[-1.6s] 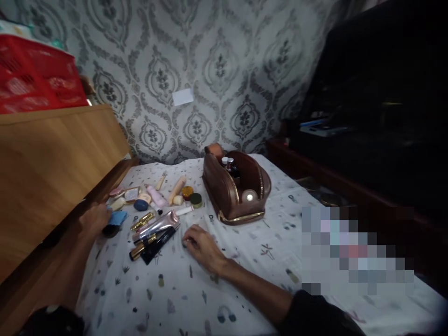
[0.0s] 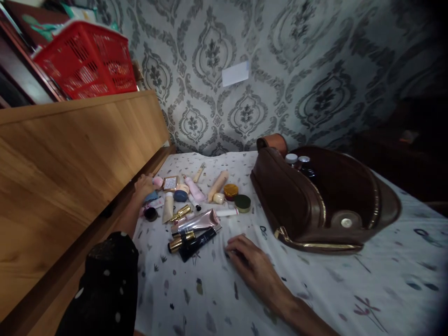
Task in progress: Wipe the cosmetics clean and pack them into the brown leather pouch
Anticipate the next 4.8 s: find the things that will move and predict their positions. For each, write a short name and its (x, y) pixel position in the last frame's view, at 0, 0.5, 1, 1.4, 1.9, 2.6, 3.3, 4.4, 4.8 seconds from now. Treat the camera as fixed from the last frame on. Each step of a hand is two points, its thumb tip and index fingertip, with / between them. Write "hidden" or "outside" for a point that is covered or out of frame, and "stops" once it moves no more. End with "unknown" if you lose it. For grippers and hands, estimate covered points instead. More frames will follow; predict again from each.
blue cloth: (151, 197) (151, 198) (209, 220) (224, 227) (232, 249) (222, 247) (229, 248) (228, 240) (223, 238)
round pink-lidded jar: (158, 183) (157, 182) (218, 219) (238, 246) (244, 252) (239, 239) (246, 245) (246, 241) (244, 239)
left hand: (159, 186)/(153, 178) (162, 189)/(156, 178) (215, 236)/(216, 207) (229, 235)/(239, 216) (233, 239)/(238, 230) (217, 220)/(221, 216) (233, 230)/(233, 229) (237, 233)/(238, 223) (221, 222)/(226, 216)
right hand: (231, 251)/(226, 255) (231, 250)/(226, 255) (232, 243)/(227, 229) (236, 254)/(232, 236) (237, 259)/(237, 254) (253, 252)/(244, 236) (243, 246)/(245, 237) (248, 240)/(251, 241) (252, 237)/(246, 232)

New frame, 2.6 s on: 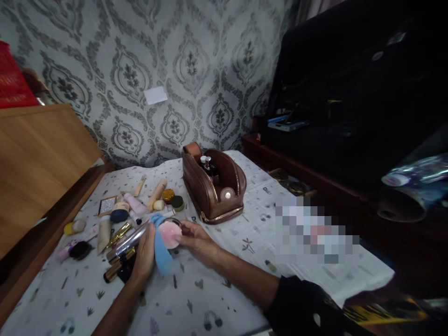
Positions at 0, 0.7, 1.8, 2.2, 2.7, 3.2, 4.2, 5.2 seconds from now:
blue cloth: (160, 247) (162, 245) (161, 238) (156, 238) (161, 241) (160, 237) (155, 239) (164, 244)
left hand: (151, 225)/(159, 220) (163, 228)/(167, 227) (165, 229)/(168, 221) (151, 225)/(159, 219) (169, 234)/(164, 219) (162, 231)/(162, 223) (155, 227)/(160, 223) (165, 229)/(167, 224)
right hand: (174, 239)/(172, 229) (170, 237)/(174, 230) (171, 231)/(178, 231) (173, 227)/(174, 226) (177, 221)/(172, 223) (182, 221)/(179, 220) (179, 218)/(174, 216) (174, 235)/(168, 214)

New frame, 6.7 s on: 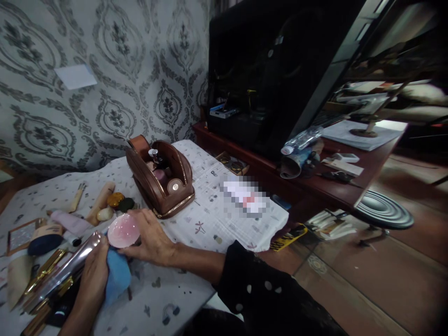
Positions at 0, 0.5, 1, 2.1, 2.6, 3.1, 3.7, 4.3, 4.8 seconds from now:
blue cloth: (117, 274) (113, 259) (149, 185) (146, 188) (147, 188) (146, 188) (140, 226) (62, 252) (72, 265)
round pink-lidded jar: (124, 231) (126, 212) (164, 157) hidden hidden hidden (168, 187) stops
shiny metallic tube: (70, 267) (70, 267) (70, 267) (70, 267) (70, 267) (70, 267) (70, 267) (70, 267) (80, 255)
left hand: (106, 229)/(118, 231) (106, 215)/(109, 244) (143, 191)/(155, 178) (148, 196)/(157, 183) (148, 196)/(156, 183) (148, 198)/(158, 180) (134, 235)/(140, 225) (62, 255)/(71, 246) (86, 260)/(77, 251)
right hand: (116, 253)/(125, 211) (117, 235)/(128, 186) (155, 168)/(165, 145) unknown

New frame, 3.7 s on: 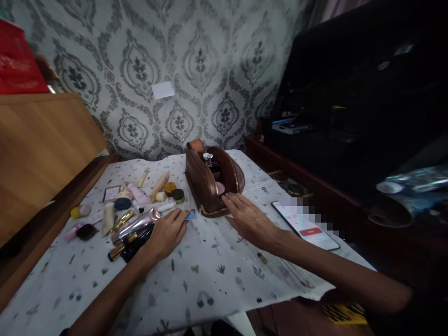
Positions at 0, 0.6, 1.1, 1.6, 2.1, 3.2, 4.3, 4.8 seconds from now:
blue cloth: (190, 216) (135, 213) (139, 225) (143, 238) (123, 222) (127, 215) (89, 242) (83, 229)
black tube: (134, 247) (134, 247) (134, 247) (144, 245) (140, 248) (151, 239) (154, 237) (154, 237)
shiny metallic tube: (137, 224) (137, 224) (144, 221) (157, 217) (153, 219) stops
left hand: (185, 221)/(190, 214) (136, 215)/(140, 212) (146, 225)/(142, 217) (146, 210)/(150, 207) (125, 218)/(127, 213) (127, 216)/(130, 212) (74, 227)/(76, 220) (112, 215)/(112, 211)
right hand: (229, 211)/(222, 198) (196, 229)/(188, 224) (163, 240)/(156, 231) (164, 245)/(154, 234) (163, 249)/(152, 236) (168, 238)/(163, 231) (171, 236)/(168, 229) (170, 235)/(168, 230)

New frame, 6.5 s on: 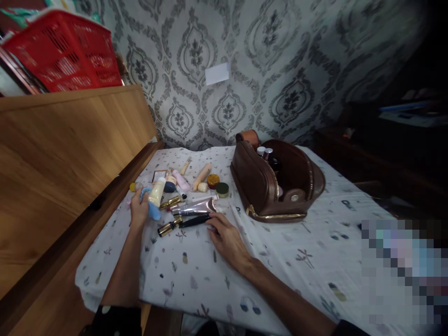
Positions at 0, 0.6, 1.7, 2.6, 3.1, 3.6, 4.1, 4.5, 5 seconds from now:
blue cloth: (151, 207) (158, 208) hidden (210, 216) (198, 226) (210, 227) (217, 232) (215, 241) (212, 242)
pale pink tube with silver cap: (181, 181) (181, 181) (184, 184) (222, 197) (220, 234) (218, 220) (226, 214) (229, 235) (242, 217)
black tube: (195, 221) (194, 222) (194, 222) hidden hidden hidden hidden (186, 228) (186, 228)
left hand: (147, 192)/(149, 191) (158, 188)/(159, 185) (188, 174)/(177, 163) (222, 186)/(215, 171) (211, 198)/(203, 205) (208, 194)/(216, 198) (226, 203)/(228, 203) (231, 212)/(232, 211) (236, 224)/(236, 224)
right hand: (213, 228)/(204, 225) (213, 230)/(205, 226) (213, 229)/(206, 225) (217, 209)/(217, 200) (218, 239)/(213, 232) (220, 224)/(211, 218) (225, 210)/(220, 218) (232, 208)/(229, 209) (254, 199)/(252, 197)

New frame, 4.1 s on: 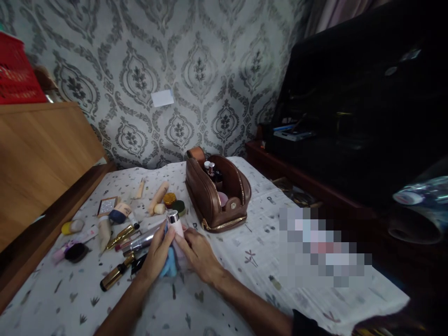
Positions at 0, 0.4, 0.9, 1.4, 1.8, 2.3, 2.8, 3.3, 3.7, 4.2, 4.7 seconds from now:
blue cloth: (169, 261) (166, 273) (163, 276) (159, 258) (158, 252) (169, 255) (163, 265) (151, 257) (151, 255) stops
pale pink tube with silver cap: (178, 236) (182, 260) (191, 236) (183, 224) (181, 230) (179, 222) (171, 223) (170, 250) (171, 248) (173, 247) (169, 233)
left hand: (174, 226)/(179, 224) (180, 234)/(185, 230) (185, 246)/(189, 244) (164, 217)/(166, 226) (159, 218)/(165, 214) (182, 234)/(181, 223) (170, 222)/(174, 217) (153, 215)/(161, 215) (157, 216)/(162, 219) (157, 215)/(160, 220) (155, 214)/(157, 217)
right hand: (174, 234)/(173, 242) (179, 230)/(178, 231) (195, 217)/(196, 214) (200, 215)/(198, 204) (191, 221)/(193, 215) (180, 232)/(182, 217) (171, 244)/(172, 225) (167, 253)/(163, 248) (167, 254)/(174, 253) (172, 240)/(171, 237) (178, 252)/(173, 231)

